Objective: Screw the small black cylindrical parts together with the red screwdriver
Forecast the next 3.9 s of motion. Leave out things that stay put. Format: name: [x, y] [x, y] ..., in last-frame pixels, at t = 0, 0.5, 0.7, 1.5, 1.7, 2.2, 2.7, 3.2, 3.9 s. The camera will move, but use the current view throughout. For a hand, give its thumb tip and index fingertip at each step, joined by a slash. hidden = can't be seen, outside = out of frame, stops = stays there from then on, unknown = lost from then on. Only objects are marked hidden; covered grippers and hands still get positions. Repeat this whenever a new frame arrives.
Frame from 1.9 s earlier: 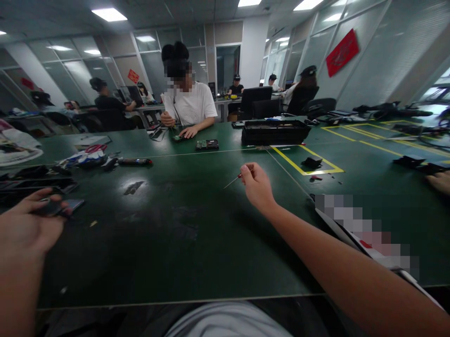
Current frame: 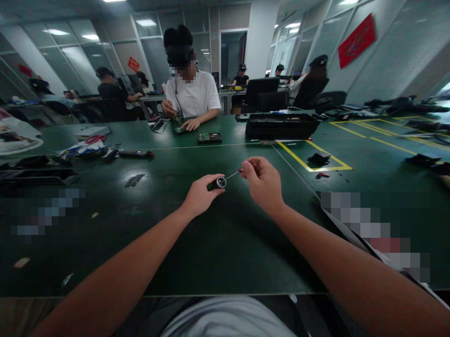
right hand: [243, 163]/[242, 166] [239, 166]/[238, 174] [244, 166]/[237, 164] [243, 165]/[241, 166] [255, 157]/[249, 165] [251, 159]/[246, 165] [244, 162]/[240, 168] [244, 163]/[237, 167] [252, 158]/[247, 165]

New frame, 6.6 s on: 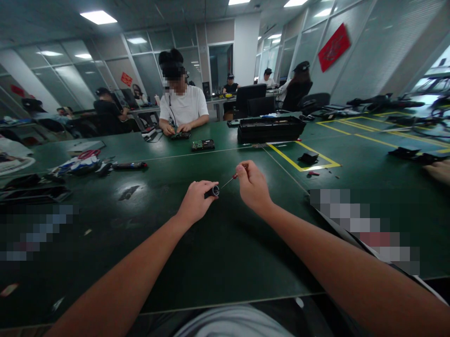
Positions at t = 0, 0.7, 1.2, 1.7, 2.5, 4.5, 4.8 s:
black cylindrical part with silver rim: [212, 192] [213, 192] [213, 193] [195, 177] [225, 200] hidden hidden
left hand: [215, 196]/[219, 183] [215, 197]/[220, 184] [215, 197]/[220, 184] [199, 177]/[198, 169] [232, 210]/[231, 205] unknown

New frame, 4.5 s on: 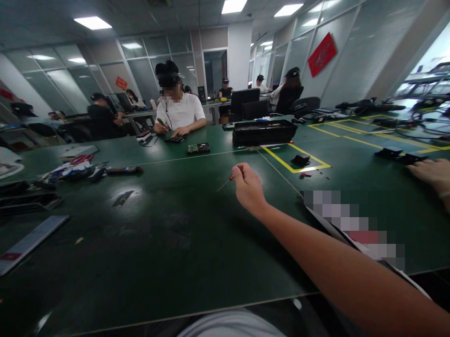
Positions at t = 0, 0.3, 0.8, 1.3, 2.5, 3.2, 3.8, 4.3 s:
red screwdriver: [231, 178] [231, 178] [231, 178] [232, 179] [224, 181] [222, 181] [223, 181] [220, 184]
black cylindrical part with silver rim: hidden hidden hidden [37, 235] [204, 194] [203, 193] stops
right hand: [234, 166]/[231, 174] [234, 166]/[232, 174] [234, 166]/[232, 173] [230, 168]/[229, 167] [227, 172]/[226, 175] [225, 172]/[225, 176] [226, 172]/[227, 176] [221, 181]/[219, 181]

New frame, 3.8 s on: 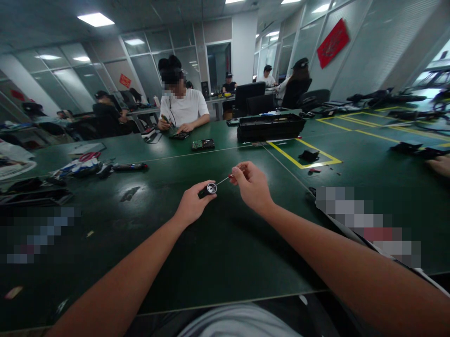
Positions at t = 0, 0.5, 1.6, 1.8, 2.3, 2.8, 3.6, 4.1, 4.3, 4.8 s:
right hand: [233, 167]/[233, 171] [228, 176]/[226, 177] [232, 175]/[225, 168] [231, 170]/[227, 173] [233, 171]/[228, 170] [243, 163]/[240, 170] [234, 168]/[232, 173] [229, 168]/[230, 175] [229, 170]/[230, 174] [233, 171]/[228, 173]

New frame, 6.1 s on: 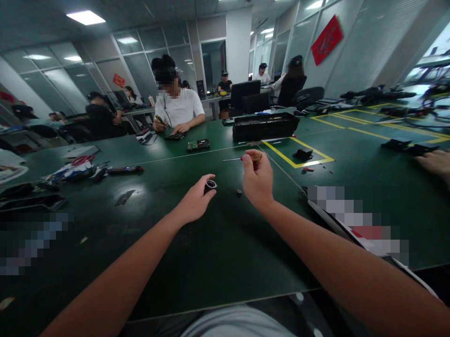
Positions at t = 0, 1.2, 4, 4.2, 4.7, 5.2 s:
red screwdriver: [242, 159] [238, 161] [233, 165] [233, 166] [227, 175] [220, 179]
black cylindrical part with silver rim: hidden hidden hidden [123, 196] [197, 189] [202, 191]
right hand: [245, 155]/[245, 154] [242, 160]/[240, 158] [234, 162]/[232, 161] [233, 164]/[231, 161] [228, 168]/[226, 172] [223, 174]/[221, 174]

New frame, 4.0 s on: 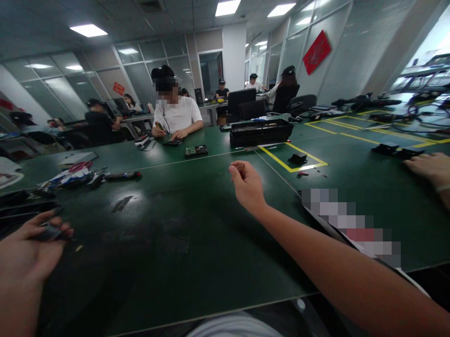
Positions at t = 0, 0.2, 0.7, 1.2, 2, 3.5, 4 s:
red screwdriver: [230, 170] [230, 171] [224, 180] [218, 184] [218, 185] [217, 185] [226, 181]
black cylindrical part with silver rim: hidden [121, 202] [195, 194] [199, 196] [199, 196] [199, 197] [203, 198]
right hand: [231, 167]/[229, 166] [230, 169]/[229, 166] [225, 173]/[223, 177] [220, 179]/[218, 179] [220, 178]/[220, 181] [220, 179]/[219, 179] [231, 171]/[228, 177]

